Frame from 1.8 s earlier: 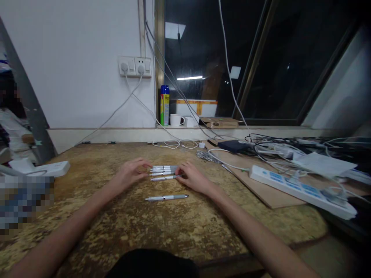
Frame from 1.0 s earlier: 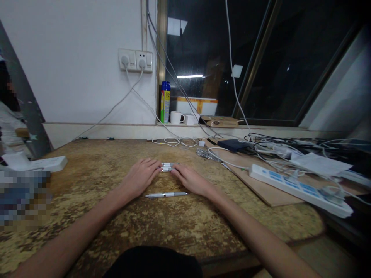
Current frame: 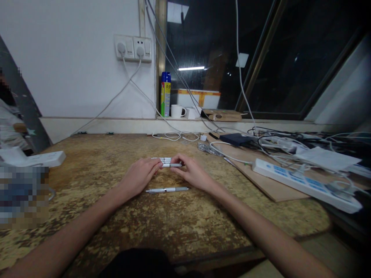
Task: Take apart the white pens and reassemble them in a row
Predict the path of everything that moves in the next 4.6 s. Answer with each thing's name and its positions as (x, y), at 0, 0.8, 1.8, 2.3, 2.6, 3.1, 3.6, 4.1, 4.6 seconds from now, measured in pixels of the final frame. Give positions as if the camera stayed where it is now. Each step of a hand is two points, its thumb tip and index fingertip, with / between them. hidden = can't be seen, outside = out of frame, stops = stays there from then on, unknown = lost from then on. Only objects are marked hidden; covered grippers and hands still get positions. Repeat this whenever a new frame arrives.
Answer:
white pen with grey grip: (166, 165) (167, 166) (165, 167) (165, 167) (163, 166) (159, 164) stops
left hand: (161, 166)/(162, 168) (162, 167)/(161, 174) (163, 163)/(158, 182) (163, 164)/(162, 180) (162, 165)/(165, 175) (160, 167)/(168, 162) (158, 167)/(166, 163) (158, 166)/(164, 162) (160, 167)/(168, 163)
right hand: (171, 169)/(170, 166) (171, 165)/(170, 167) (173, 168)/(172, 167) (174, 169)/(173, 166) (174, 163)/(172, 162) (178, 159)/(176, 157) (181, 157)/(180, 154) (184, 154)/(183, 153) (175, 160)/(174, 166)

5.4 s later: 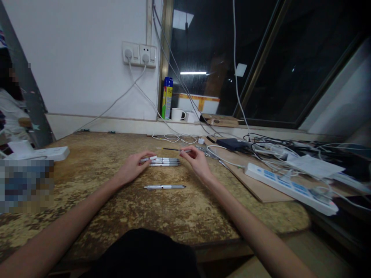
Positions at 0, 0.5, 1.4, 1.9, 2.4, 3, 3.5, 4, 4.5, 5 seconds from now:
white pen with grey grip: (151, 158) (151, 159) (151, 160) (151, 161) (150, 159) (149, 159) (150, 160) (151, 160) (157, 162) (158, 161)
thin black ink refill: (171, 149) (170, 151) (174, 150) (174, 149) (172, 152) (170, 154) (171, 153) (171, 155) (167, 160) (166, 159)
left hand: (153, 160)/(157, 157) (153, 161)/(156, 158) (153, 163)/(157, 160) (153, 163)/(157, 160) (153, 161)/(156, 159) (152, 160)/(155, 158) (155, 161)/(157, 158) (156, 161)/(159, 159) (159, 165)/(163, 161) (160, 164)/(162, 160)
right hand: (180, 152)/(181, 152) (180, 153)/(181, 152) (186, 147)/(184, 156) (187, 147)/(184, 156) (185, 148)/(182, 156) (180, 154)/(180, 153) (182, 153)/(182, 152) (181, 155)/(181, 152) (173, 162)/(171, 160) (172, 163)/(170, 159)

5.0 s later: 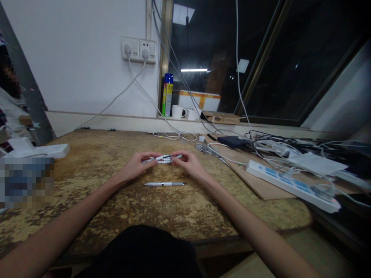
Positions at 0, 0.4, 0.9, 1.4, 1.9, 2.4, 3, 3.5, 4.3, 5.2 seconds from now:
white pen with grey grip: (158, 158) (155, 158) (160, 159) (163, 161) (163, 161) (163, 161) (163, 162) (164, 162) (161, 159) (172, 143)
left hand: (160, 162)/(162, 158) (160, 160)/(162, 157) (161, 162)/(164, 158) (163, 163)/(167, 159) (163, 165)/(166, 161) (163, 164)/(166, 161) (163, 163)/(164, 168) (163, 164)/(164, 168) (163, 162)/(163, 160) (152, 148)/(159, 148)
right hand: (172, 160)/(170, 157) (183, 150)/(179, 148) (174, 156)/(173, 154) (171, 158)/(170, 157) (171, 158)/(167, 158) (171, 159)/(167, 159) (171, 160)/(167, 160) (171, 160)/(166, 159) (170, 158)/(167, 158) (176, 126)/(173, 132)

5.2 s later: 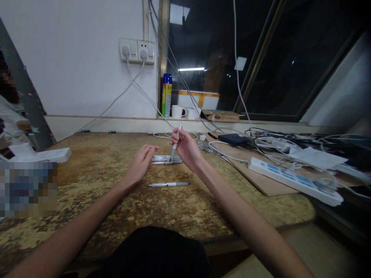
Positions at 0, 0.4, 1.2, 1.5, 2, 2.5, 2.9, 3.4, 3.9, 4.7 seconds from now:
white pen with grey grip: (176, 143) (186, 145) (188, 143) (189, 141) (167, 148) (167, 160) (169, 175) (169, 180) stops
left hand: (156, 149)/(162, 149) (159, 154)/(164, 157) (158, 154)/(164, 158) (159, 154)/(163, 158) (162, 153)/(162, 147) (162, 159)/(160, 159) (162, 177)/(161, 178) (160, 181)/(162, 181) (153, 162)/(153, 162) (155, 164)/(155, 165)
right hand: (179, 126)/(176, 132) (195, 127)/(191, 138) (199, 125)/(191, 134) (200, 125)/(191, 132) (170, 149)/(167, 148) (176, 155)/(174, 160) (179, 178)/(178, 179) (180, 181)/(179, 181) (184, 161)/(185, 163) (181, 164)/(182, 162)

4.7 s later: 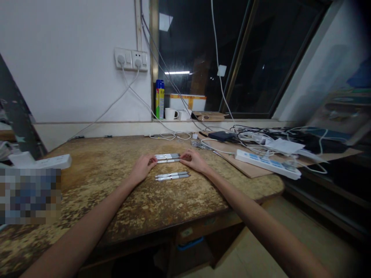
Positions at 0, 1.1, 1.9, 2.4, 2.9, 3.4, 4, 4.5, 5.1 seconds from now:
left hand: (157, 162)/(157, 164) (163, 159)/(159, 168) (164, 161)/(163, 162) (166, 159)/(164, 167) (167, 161)/(166, 167) (170, 161)/(169, 167) (170, 159)/(170, 165) (168, 157)/(166, 170) (169, 159)/(169, 158)
right hand: (180, 161)/(181, 159) (174, 162)/(175, 162) (177, 162)/(177, 163) (179, 159)/(178, 160) (179, 160)/(177, 161) (177, 163)/(176, 160) (178, 159)/(177, 158) (179, 160)/(179, 157) (181, 153)/(180, 151)

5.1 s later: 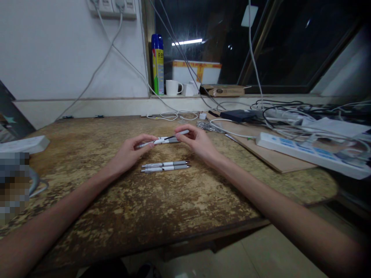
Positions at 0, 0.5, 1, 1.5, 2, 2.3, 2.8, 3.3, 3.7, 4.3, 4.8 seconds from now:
white pen with grey grip: (155, 143) (148, 140) (148, 140) (151, 141) (142, 139) stops
left hand: (157, 144)/(160, 142) (154, 141)/(155, 140) (152, 140)/(154, 139) (154, 143)/(156, 141) (146, 139)/(148, 138) (147, 140)/(148, 139) (148, 141)/(149, 139) (148, 142)/(149, 140) (148, 142)/(151, 140) (149, 141)/(151, 140) (148, 140)/(148, 139)
right hand: (175, 136)/(175, 133) (180, 134)/(180, 132) (184, 133)/(184, 131) (178, 135)/(176, 143) (183, 135)/(183, 139) (182, 137)/(183, 140) (181, 138)/(182, 140) (185, 133)/(182, 140) (185, 133)/(182, 140) (184, 132)/(182, 141) (182, 136)/(183, 139)

